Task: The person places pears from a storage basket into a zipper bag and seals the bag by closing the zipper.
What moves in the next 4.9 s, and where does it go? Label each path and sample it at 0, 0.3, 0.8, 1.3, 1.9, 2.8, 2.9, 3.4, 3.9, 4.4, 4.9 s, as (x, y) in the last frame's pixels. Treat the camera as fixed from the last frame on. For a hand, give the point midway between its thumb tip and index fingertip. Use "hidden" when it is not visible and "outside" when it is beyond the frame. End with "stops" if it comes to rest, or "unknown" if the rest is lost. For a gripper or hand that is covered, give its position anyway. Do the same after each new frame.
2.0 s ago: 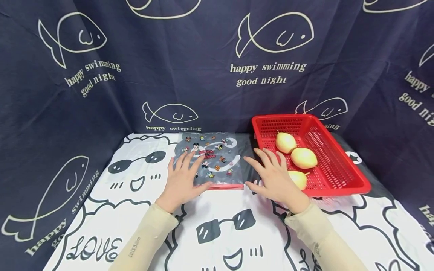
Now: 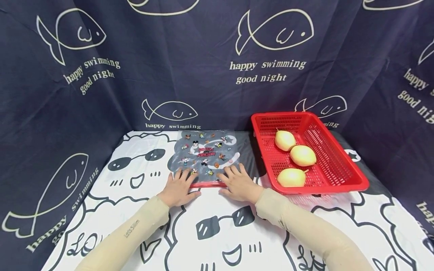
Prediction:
left hand: (203, 184) (201, 184) (201, 182) (200, 180) (200, 176) (200, 170) (200, 169) (202, 162) (200, 155) stops
right hand: (222, 185) (224, 184) (225, 182) (224, 180) (224, 173) (226, 165) (228, 163) (229, 157) (230, 150) (232, 147) (244, 148)

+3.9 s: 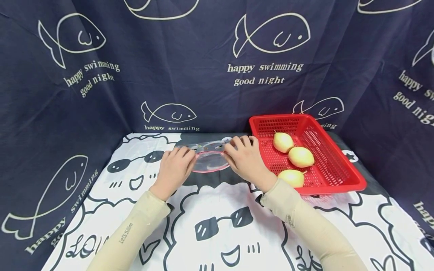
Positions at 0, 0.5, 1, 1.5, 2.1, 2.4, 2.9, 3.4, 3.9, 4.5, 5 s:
clear zipper bag with red seal: (209, 155) (210, 154) (211, 153) (212, 152) (212, 153) (211, 154) (211, 155) (211, 157) (212, 158) (211, 161) (210, 164)
left hand: (198, 156) (199, 154) (198, 154) (198, 154) (200, 155) (201, 155) (201, 155) (208, 157) (213, 156) (214, 157) (214, 153)
right hand: (229, 151) (231, 149) (243, 149) (247, 156) (245, 153) (245, 153) (245, 152) (244, 151) (241, 152) (242, 149) (241, 146)

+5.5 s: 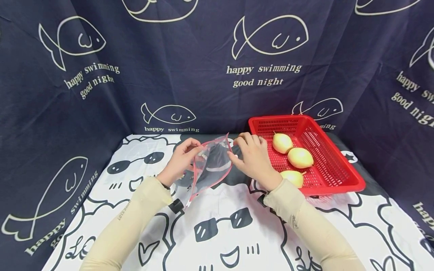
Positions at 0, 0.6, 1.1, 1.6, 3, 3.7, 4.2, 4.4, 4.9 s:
clear zipper bag with red seal: (207, 166) (208, 164) (207, 163) (209, 164) (215, 168) (221, 169) stops
left hand: (206, 148) (202, 143) (198, 141) (198, 142) (213, 144) (223, 146) stops
right hand: (236, 149) (240, 149) (243, 143) (246, 138) (246, 140) (252, 143) (254, 143) (254, 143) (258, 146)

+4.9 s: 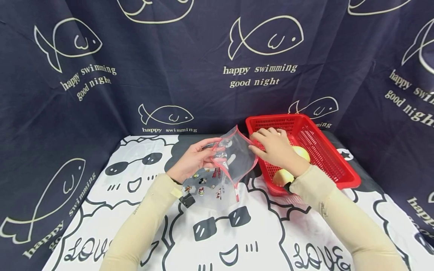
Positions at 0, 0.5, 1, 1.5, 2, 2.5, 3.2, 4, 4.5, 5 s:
right hand: (255, 145) (260, 154) (262, 153) (267, 151) (263, 151) (261, 150) (263, 150) (273, 146) (276, 142) (277, 140)

